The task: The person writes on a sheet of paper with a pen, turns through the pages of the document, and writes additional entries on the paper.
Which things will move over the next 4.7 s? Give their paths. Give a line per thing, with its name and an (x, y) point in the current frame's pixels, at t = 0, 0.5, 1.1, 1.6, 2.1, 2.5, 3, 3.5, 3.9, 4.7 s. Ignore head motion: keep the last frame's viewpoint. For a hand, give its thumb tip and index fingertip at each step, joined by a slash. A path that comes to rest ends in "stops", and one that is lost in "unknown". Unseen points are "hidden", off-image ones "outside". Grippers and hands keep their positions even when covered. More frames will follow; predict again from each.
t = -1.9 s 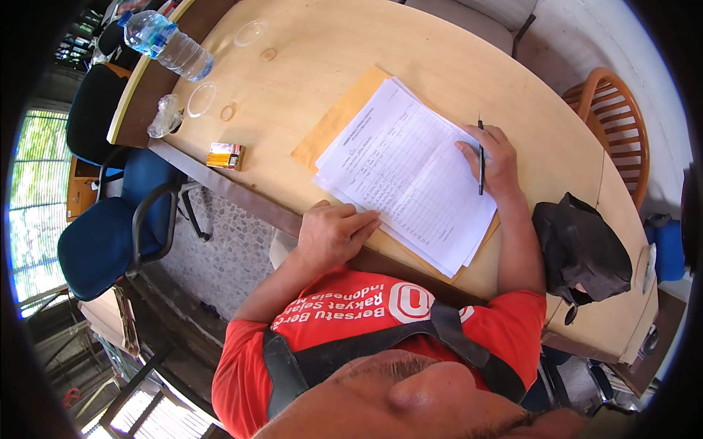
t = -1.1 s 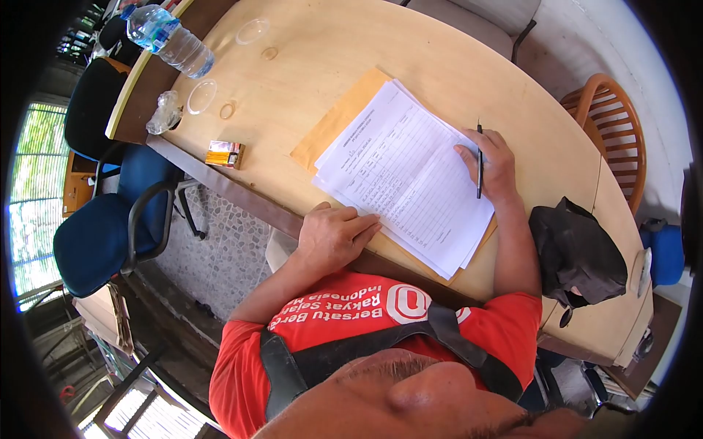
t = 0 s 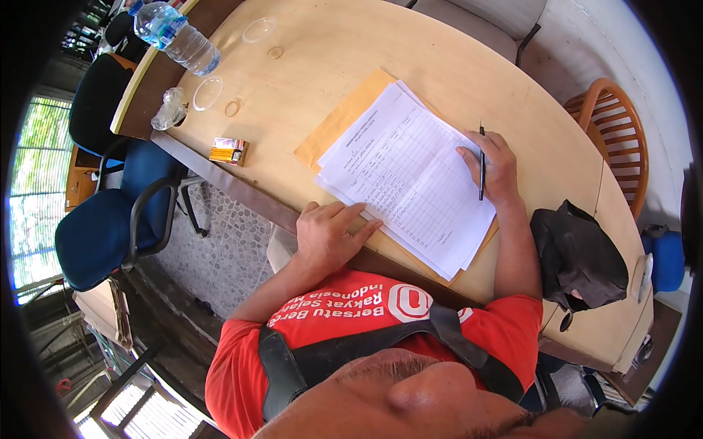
black pen: (482, 162) (481, 163) (481, 162) (482, 162) (482, 163) (483, 163) (482, 163) (482, 163) (481, 165) (460, 184)
left hand: (375, 225)/(361, 209) (377, 224)/(361, 207) (377, 225)/(364, 213) (378, 228)/(366, 215) (379, 229)/(368, 215) (379, 231)/(369, 217) (381, 230)/(370, 218) (381, 232)/(374, 221) (380, 232)/(374, 223) (378, 234)/(371, 227)
right hand: (462, 149)/(468, 134) (463, 149)/(468, 134) (463, 149)/(468, 135) (463, 149)/(469, 134) (463, 149)/(469, 134) (463, 149)/(469, 135) (463, 150)/(469, 136) (463, 149)/(469, 135) (461, 151)/(467, 136) (444, 169)/(445, 147)

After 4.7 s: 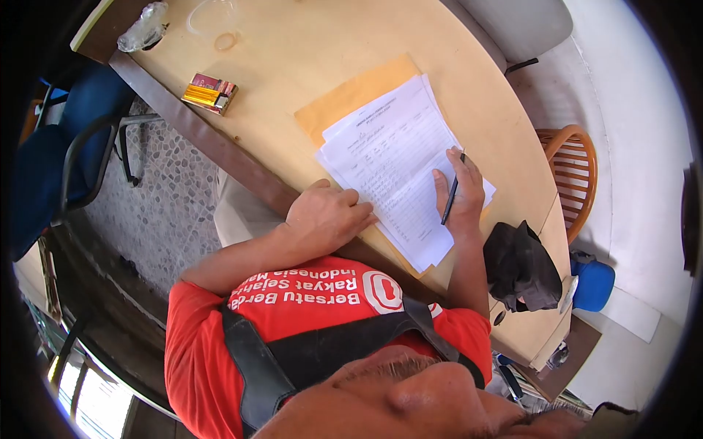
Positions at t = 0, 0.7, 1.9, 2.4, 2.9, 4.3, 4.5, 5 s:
black pen: (454, 190) (442, 194) (435, 214) (429, 221) (440, 211) (436, 214) stops
right hand: (441, 172)/(451, 153) (428, 178)/(436, 159) (405, 203)/(407, 196) (395, 217)/(400, 210) (405, 203)/(410, 199) stops

